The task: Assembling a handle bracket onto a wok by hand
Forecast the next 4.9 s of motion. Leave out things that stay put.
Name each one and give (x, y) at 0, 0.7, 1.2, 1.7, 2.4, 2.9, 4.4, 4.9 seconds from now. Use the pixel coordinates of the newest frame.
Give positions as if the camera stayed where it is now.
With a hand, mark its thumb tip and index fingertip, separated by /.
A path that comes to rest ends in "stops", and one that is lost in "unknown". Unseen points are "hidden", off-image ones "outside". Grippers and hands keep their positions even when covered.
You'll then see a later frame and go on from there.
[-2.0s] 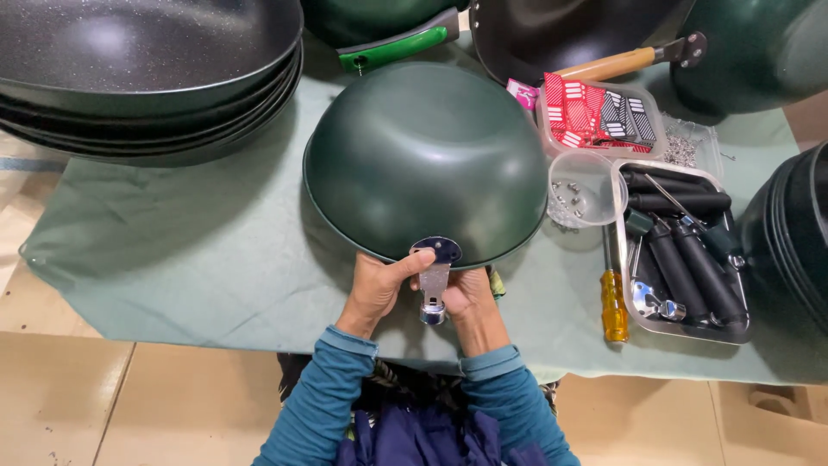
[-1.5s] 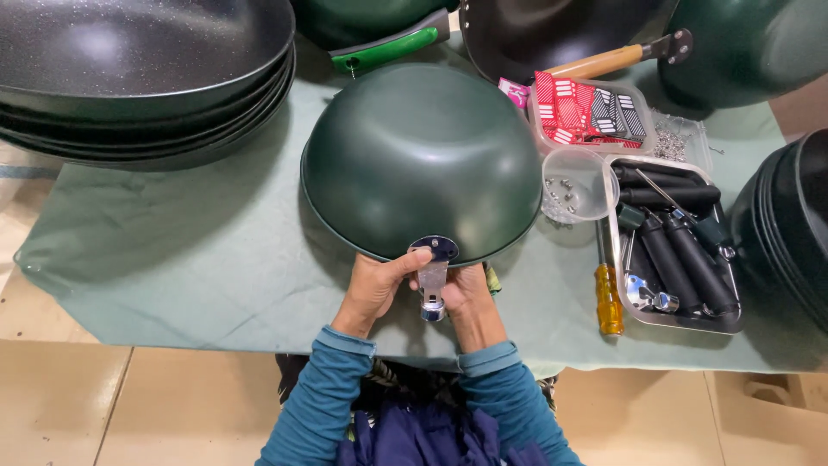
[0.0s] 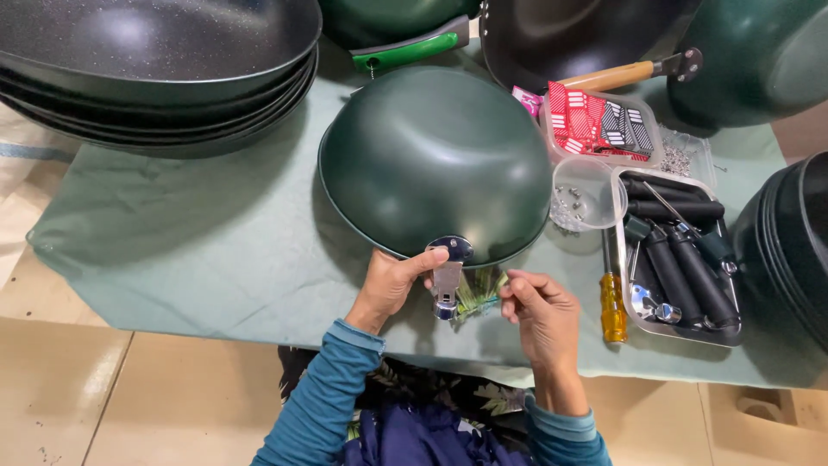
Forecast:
right hand: (515, 281)/(513, 271) (461, 252)/(450, 242) (455, 245)/(449, 238) (453, 245)/(451, 242) (457, 245)/(448, 241) (465, 240)/(444, 248) (452, 252)/(447, 253) (453, 246)/(449, 250)

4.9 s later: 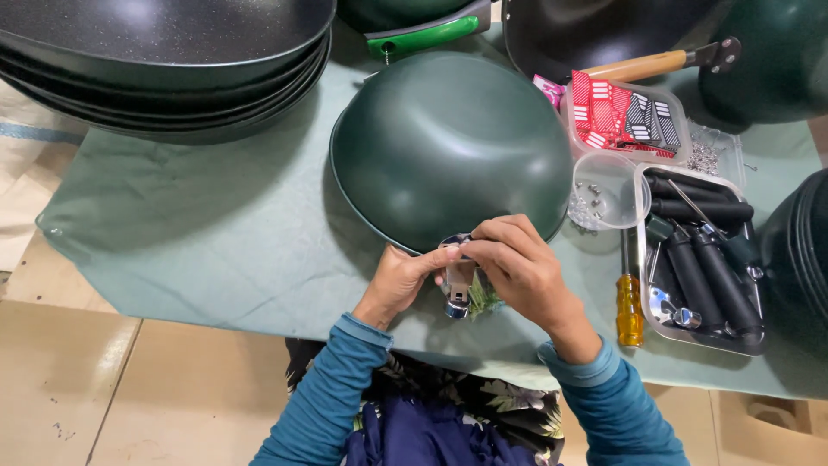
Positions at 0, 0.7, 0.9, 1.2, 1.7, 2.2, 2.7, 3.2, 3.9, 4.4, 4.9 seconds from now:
right hand: (471, 240)/(467, 245) (471, 240)/(469, 240) (472, 239)/(468, 233) (473, 241)/(465, 240) (470, 242)/(473, 238) (473, 242)/(476, 235) (515, 237)/(473, 239) (511, 239)/(480, 251) (512, 240)/(477, 244) (511, 251)/(477, 256) (474, 257)/(470, 256)

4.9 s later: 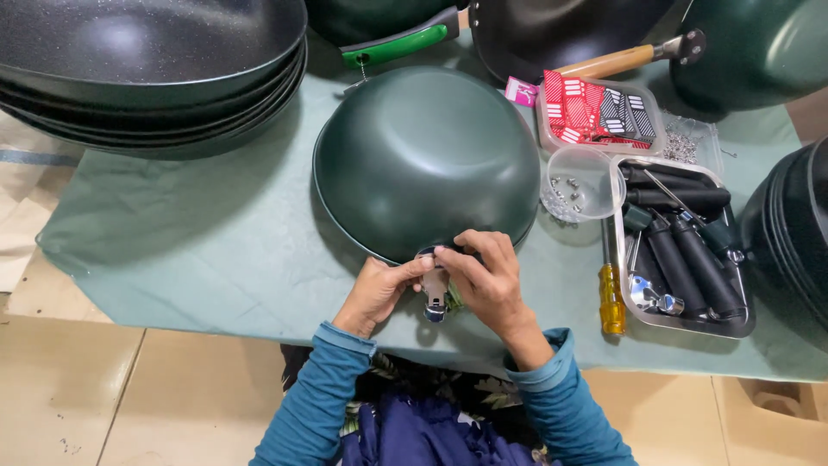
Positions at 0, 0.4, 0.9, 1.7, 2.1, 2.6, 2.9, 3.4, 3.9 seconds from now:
small steel nut: (433, 249) (434, 250) (435, 252) (435, 251) (434, 256) (441, 265) stops
left hand: (436, 262)/(431, 250) (434, 263)/(429, 247) (431, 263)/(426, 244) (430, 262)/(424, 244) (416, 270)/(414, 256) (384, 289)/(390, 279) (445, 242)/(456, 234) (567, 177)/(564, 172) (560, 158)/(552, 151)
right hand: (444, 253)/(440, 252) (446, 256)/(439, 251) (442, 259)/(444, 253) (471, 256)/(442, 249) (470, 254)/(445, 250) (494, 242)/(475, 233) (554, 210)/(539, 195) (569, 196)/(566, 184) (552, 196)/(554, 183)

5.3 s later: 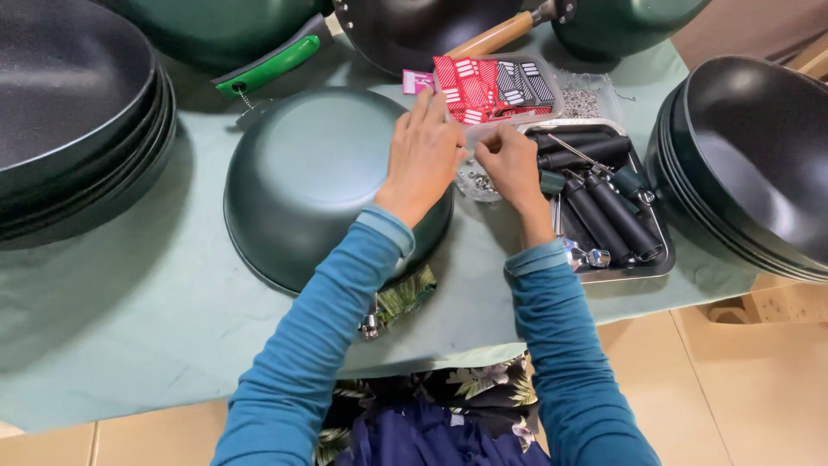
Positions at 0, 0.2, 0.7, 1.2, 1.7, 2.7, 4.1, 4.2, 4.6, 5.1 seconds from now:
dark green wok: (338, 192) (338, 192) (338, 192) (338, 192) (338, 192) (338, 192) (326, 173) stops
chrome handle bracket: (370, 317) (370, 317) (370, 317) (370, 317) (370, 317) (370, 317) (339, 284) stops
small steel nut: (350, 284) (350, 284) (350, 284) (350, 284) (350, 284) (350, 284) (338, 249) stops
small steel bolt with nut: hidden hidden (393, 260) (378, 272) (385, 284) (389, 300) hidden hidden hidden (378, 258)
left hand: (462, 156)/(458, 144) (452, 179)/(446, 173) (385, 261)/(386, 251) (365, 275)/(370, 264) (327, 275)/(337, 260) (337, 319)/(346, 304) (339, 264)/(326, 234) stops
right hand: (479, 148)/(483, 148) (471, 157)/(466, 147) (401, 256)/(395, 248) (389, 269)/(385, 264) (391, 282)/(387, 274) (389, 305)/(389, 296) (377, 262)/(372, 256) stops

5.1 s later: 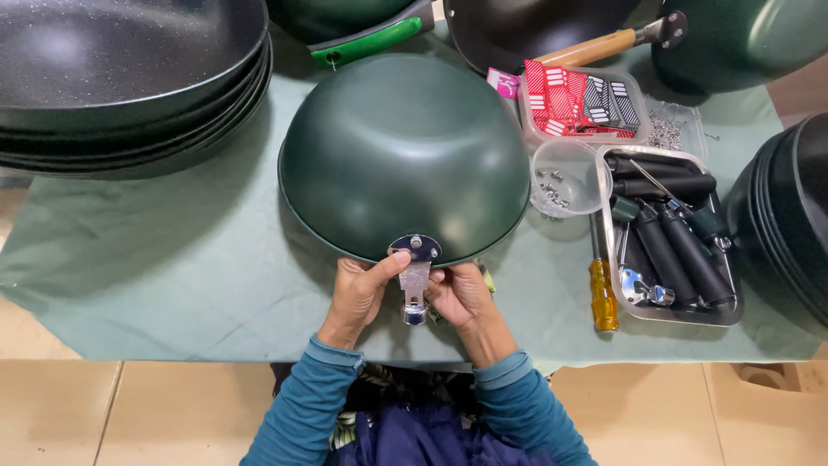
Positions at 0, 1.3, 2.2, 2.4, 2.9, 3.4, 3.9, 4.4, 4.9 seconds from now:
small steel bolt with nut: (433, 252) (432, 252) (426, 251) stops
right hand: (434, 255)/(426, 242) (511, 270)/(504, 244) (432, 260)/(418, 251) (432, 259)/(422, 252) (419, 256)/(421, 248) (420, 251)/(415, 248) (425, 257)/(424, 243) (454, 252)/(428, 260) (456, 248)/(426, 249)

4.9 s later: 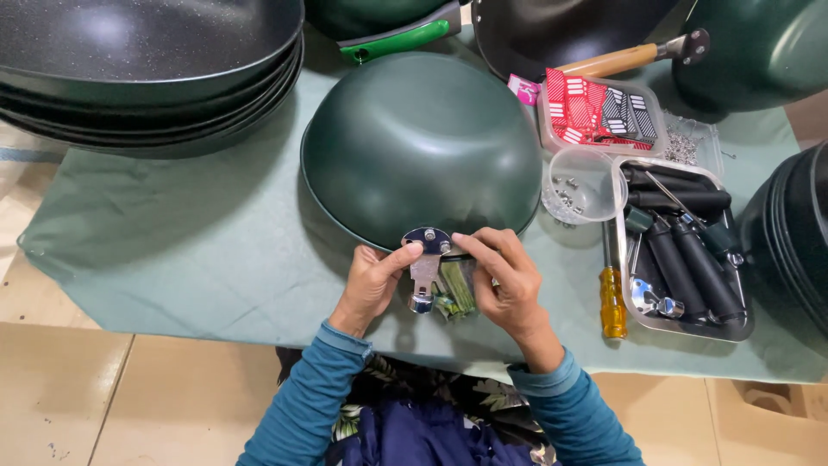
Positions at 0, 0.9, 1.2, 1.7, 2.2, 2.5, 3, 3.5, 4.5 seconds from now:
chrome handle bracket: (424, 268) (420, 272) (413, 282) stops
small steel nut: (430, 233) (426, 241) (414, 254) (418, 259) stops
small steel bolt with nut: (445, 246) (443, 254) (435, 265) stops
left hand: (424, 244)/(420, 224) (418, 253)/(418, 238) (405, 269)/(406, 261) (390, 284)/(393, 276) (580, 189)/(589, 188) (582, 163)/(579, 171) (582, 161)/(577, 168) (608, 159)/(599, 153) (382, 307)/(383, 281)
right hand: (484, 247)/(455, 245) (475, 255)/(451, 256) (472, 263)/(444, 264) (501, 266)/(480, 253) (621, 193)/(617, 188) (581, 188)/(587, 183) (571, 186)/(581, 188) (612, 167)/(617, 164) (461, 289)/(456, 272)

